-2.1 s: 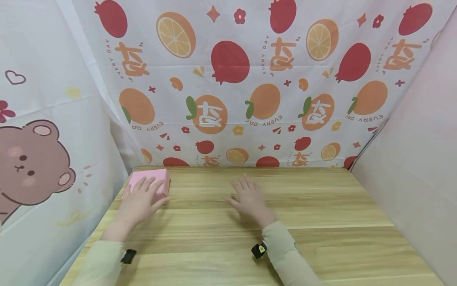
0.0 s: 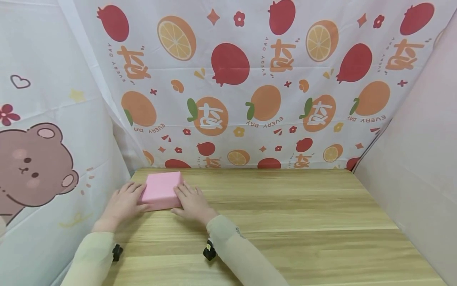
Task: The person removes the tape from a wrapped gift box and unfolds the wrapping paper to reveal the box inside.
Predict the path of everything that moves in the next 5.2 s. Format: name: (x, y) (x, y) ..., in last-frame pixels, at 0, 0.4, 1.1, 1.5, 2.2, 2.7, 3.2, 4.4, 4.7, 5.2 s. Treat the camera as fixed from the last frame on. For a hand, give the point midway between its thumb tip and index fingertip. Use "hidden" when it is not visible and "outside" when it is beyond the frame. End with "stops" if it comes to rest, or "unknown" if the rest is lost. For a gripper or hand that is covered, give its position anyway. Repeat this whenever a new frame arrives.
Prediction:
gift box in pink wrapping paper: (162, 191) (171, 191) (185, 194) (194, 195) (213, 197) (227, 199) (241, 199) stops
left hand: (135, 195) (143, 196) (158, 198) (168, 199) (188, 201) (203, 203) (217, 205) (214, 191) stops

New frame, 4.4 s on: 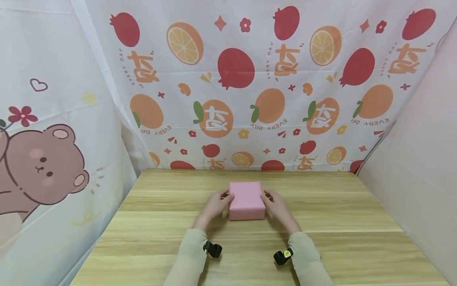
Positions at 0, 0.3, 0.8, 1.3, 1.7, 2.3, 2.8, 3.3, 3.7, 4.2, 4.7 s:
gift box in pink wrapping paper: (246, 200) (247, 200) (246, 197) (246, 192) (248, 190) (249, 189) (249, 191) stops
left hand: (219, 192) (219, 193) (220, 189) (220, 184) (221, 188) (222, 186) (223, 193) (223, 202) (223, 202) (220, 194) (221, 195)

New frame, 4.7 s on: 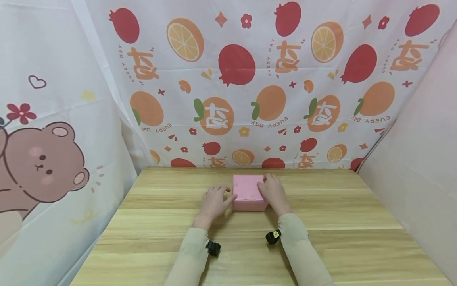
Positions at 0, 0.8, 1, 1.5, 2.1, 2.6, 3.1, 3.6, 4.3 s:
right hand: (249, 183) (249, 185) (249, 184) (255, 184) (259, 186) (264, 189) (268, 189) (272, 191) (272, 195)

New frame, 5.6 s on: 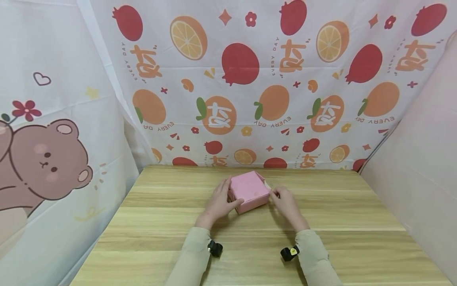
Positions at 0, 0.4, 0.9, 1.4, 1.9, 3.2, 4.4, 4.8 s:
right hand: (260, 197) (258, 194) (258, 191) (258, 189) (257, 185) (258, 185) (264, 186) (266, 186)

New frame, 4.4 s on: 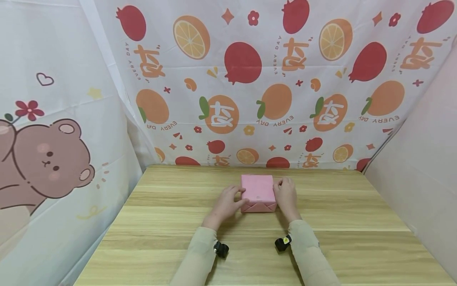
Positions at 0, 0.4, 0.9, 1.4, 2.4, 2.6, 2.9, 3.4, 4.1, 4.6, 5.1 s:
left hand: (235, 195) (235, 195) (235, 195) (235, 197) (245, 203) (248, 204) (250, 205) (242, 201) stops
right hand: (266, 185) (268, 186) (269, 186) (269, 185) (260, 185) (255, 186) (255, 186) (256, 187) (258, 187) (262, 186) (269, 188)

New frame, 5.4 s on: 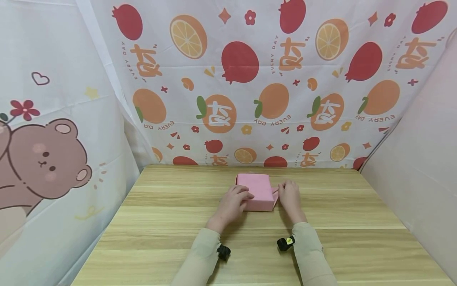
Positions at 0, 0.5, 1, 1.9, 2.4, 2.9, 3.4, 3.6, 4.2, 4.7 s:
gift box in pink wrapping paper: (256, 192) (255, 192) (255, 192) (254, 192) (254, 192) (255, 198) (255, 198) (254, 199) (255, 205) (254, 204)
left hand: (238, 200) (239, 198) (233, 189) (232, 176) (232, 179) (229, 189) (227, 213) (227, 231) (235, 248) (230, 243)
right hand: (269, 187) (273, 186) (270, 179) (251, 175) (253, 177) (259, 188) (271, 212) (272, 225) (248, 246) (260, 238)

